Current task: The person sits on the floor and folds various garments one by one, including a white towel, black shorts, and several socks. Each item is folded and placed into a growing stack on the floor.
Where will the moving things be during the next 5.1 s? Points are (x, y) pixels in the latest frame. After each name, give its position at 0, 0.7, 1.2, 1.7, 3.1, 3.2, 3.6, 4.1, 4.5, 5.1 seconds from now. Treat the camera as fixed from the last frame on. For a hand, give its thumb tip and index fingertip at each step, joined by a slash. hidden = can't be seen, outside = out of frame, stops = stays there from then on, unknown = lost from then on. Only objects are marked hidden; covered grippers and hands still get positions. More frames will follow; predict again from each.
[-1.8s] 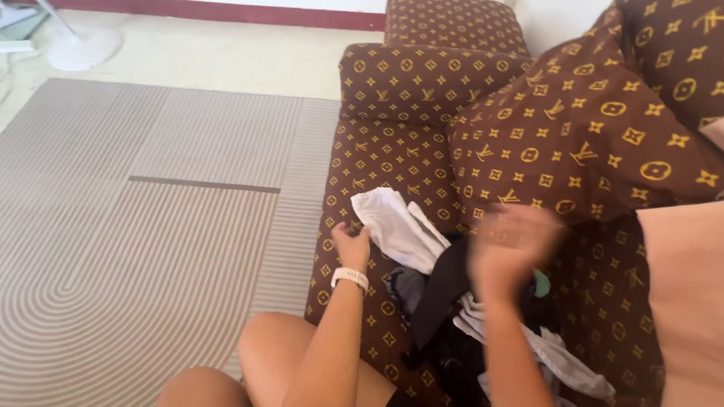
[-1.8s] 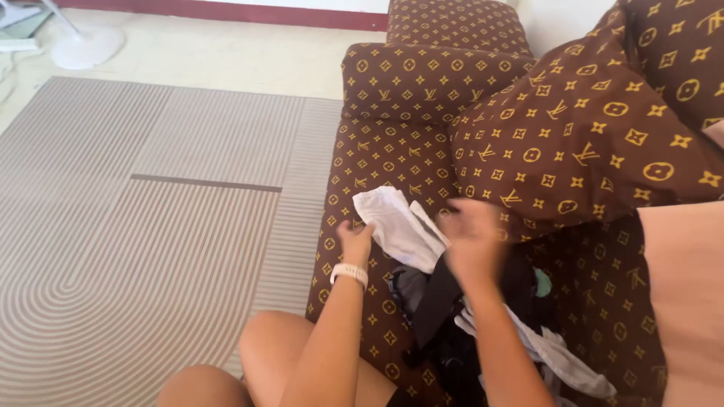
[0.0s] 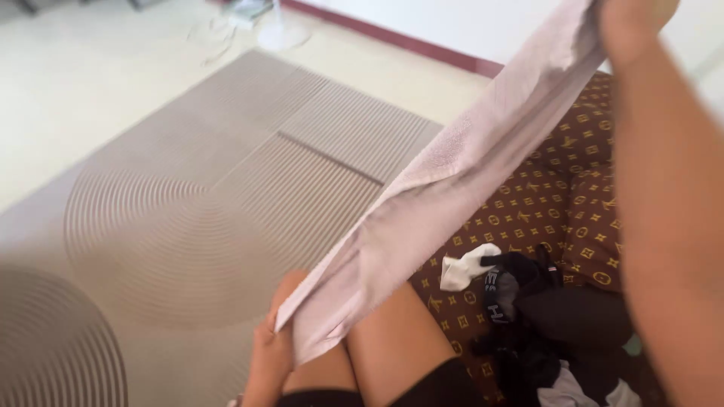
white towel: (436, 192) (303, 266) (303, 198) (275, 174) (359, 337) (337, 352) (327, 337) (335, 303) (333, 279) (323, 282)
left hand: (292, 310)/(299, 286) (197, 245)/(246, 241) (271, 112)/(285, 141) (215, 118)/(186, 84) outside outside (255, 323)/(252, 317) (278, 279)/(271, 279) (258, 250)/(255, 250) (241, 320)/(248, 306)
right hand: outside (368, 277)/(362, 278) (279, 163)/(311, 86) (344, 126)/(332, 126) (554, 320)/(547, 341) unknown

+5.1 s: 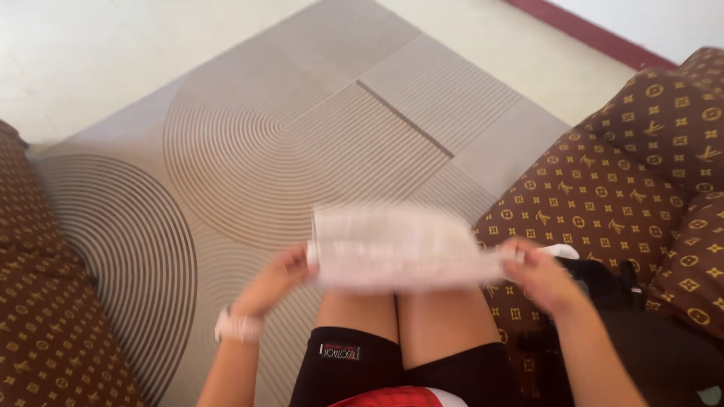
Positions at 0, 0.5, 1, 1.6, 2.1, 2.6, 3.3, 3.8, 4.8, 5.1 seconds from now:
white towel: (398, 249) (397, 259) (399, 256) (443, 239) (582, 201) (644, 205) stops
gray underwear with lettered waistband: (573, 299) (573, 299) (573, 299) (573, 299) (573, 299) (585, 303) (648, 244) (639, 260) stops
dark brown-black bra: hidden hidden (674, 352) (674, 352) (674, 352) (674, 352) (674, 352) (674, 352) (555, 162) (541, 197)
left hand: (316, 267)/(322, 255) (322, 250)/(316, 256) (350, 252)/(333, 240) (460, 250)/(443, 227) (557, 224)/(563, 195) (556, 247)/(561, 236) (599, 283)/(600, 262) (618, 367)/(638, 321) (563, 94)/(561, 111) (487, 110)/(479, 118)
right hand: (503, 261)/(497, 250) (451, 231)/(458, 234) (394, 260)/(385, 253) (451, 239)/(462, 233) (610, 206)/(624, 206) (594, 277)/(597, 266) (676, 233)/(700, 246) (695, 348)/(695, 350) (588, 281)/(577, 256) (621, 236)/(618, 241)

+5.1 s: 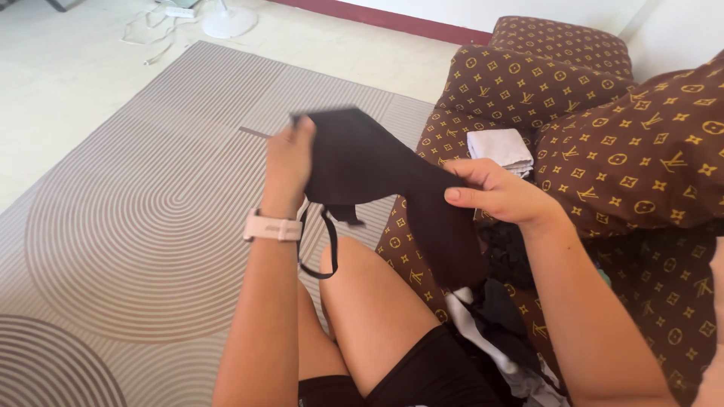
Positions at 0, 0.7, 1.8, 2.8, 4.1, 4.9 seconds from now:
dark brown-black bra: (390, 181) (384, 148) (210, 209) (412, 176) (460, 166) (460, 166)
black padded bra: hidden hidden (622, 278) (526, 270) (526, 270) (527, 239)
left hand: (312, 126)/(315, 133) (367, 139)/(360, 106) (206, 201)/(180, 196) (408, 213)/(362, 161) (448, 245)/(451, 226) (480, 215)/(476, 204)
right hand: (443, 192)/(444, 197) (388, 81)/(391, 67) (567, 248)/(562, 242) (437, 159)/(426, 167) (498, 201)/(503, 193) (583, 199)/(560, 187)

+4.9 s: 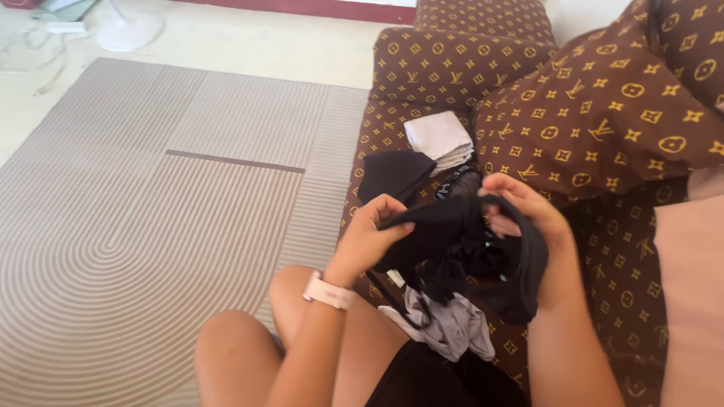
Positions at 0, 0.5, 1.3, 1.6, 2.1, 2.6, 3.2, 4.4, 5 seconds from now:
black padded bra: (464, 243) (402, 264) (331, 209) (348, 175) (387, 168) stops
black underwear: hidden hidden (449, 260) (449, 260) (449, 260) (449, 260) (449, 260) (261, 274) (208, 300)
pale lavender garment: (452, 324) (452, 324) (452, 324) (452, 324) (452, 324) (452, 324) (467, 312) (415, 363) (415, 363)
black and mint green garment: (527, 252) (527, 252) (527, 252) (527, 252) (527, 252) (522, 238) (519, 241) (512, 265) (512, 265)
left hand: (411, 229)/(406, 218) (385, 253)/(388, 229) (302, 211)/(294, 204) (314, 172)/(326, 167) (382, 179)/(364, 167) (394, 202)/(386, 186) (453, 344)/(455, 305) (191, 272)/(198, 289) outside
right hand: (508, 194)/(486, 184) (410, 200)/(404, 186) (360, 203)/(347, 198) (369, 149)/(378, 157) (400, 147)/(416, 132) (499, 245)/(498, 218) (520, 242)/(534, 217) (259, 246)/(253, 247) (290, 264)/(305, 257)

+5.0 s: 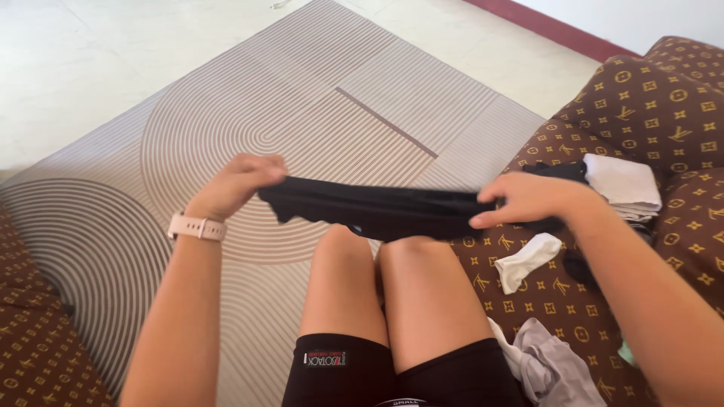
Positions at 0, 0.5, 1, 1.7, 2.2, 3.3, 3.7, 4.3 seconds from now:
black underwear: (379, 210) (384, 221) (384, 250) (384, 232) (436, 286) (447, 265) (449, 259) (455, 255)
left hand: (282, 174)/(275, 189) (300, 258)/(289, 254) (338, 282)/(337, 257) (325, 247)/(329, 240) (381, 249)/(380, 261) (447, 252)/(439, 243) (440, 255)/(433, 248) (436, 260)/(439, 249)
right hand: (481, 214)/(489, 217) (473, 254)/(482, 250) (438, 286)/(435, 256) (442, 247)/(436, 235) (498, 249)/(488, 249) (453, 250)/(458, 251) (466, 259)/(460, 247) (460, 278)/(458, 256)

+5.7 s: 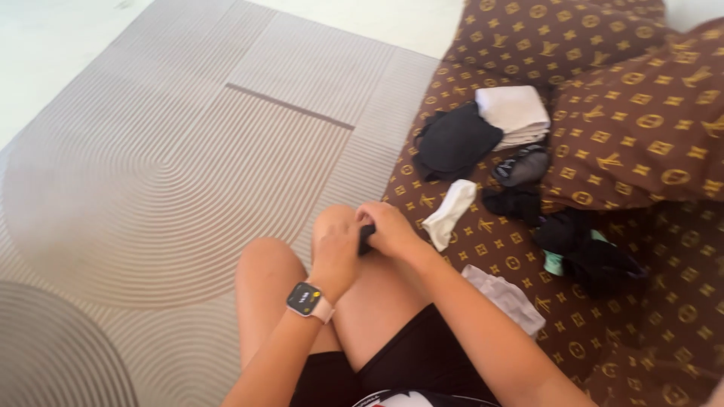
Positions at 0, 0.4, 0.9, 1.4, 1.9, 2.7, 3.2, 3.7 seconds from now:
black underwear: (365, 237) (354, 234) (378, 215) (487, 189) stops
black underwear: (512, 203) (512, 203) (512, 203) (527, 211) (567, 173) (351, 163) (303, 175) (279, 163)
left hand: (363, 259)/(355, 236) (344, 234)/(341, 232) (373, 206)/(367, 203) (458, 231)/(459, 223) (499, 192)/(495, 173) (271, 180)/(270, 158) (139, 183)/(124, 173) (169, 214)/(185, 174)
right hand: (366, 238)/(363, 225) (366, 248)/(377, 238) (395, 219)/(392, 199) (517, 207)/(517, 187) (596, 156)/(593, 158) (389, 121)/(390, 111) (436, 147)/(432, 139) (358, 154)/(371, 153)

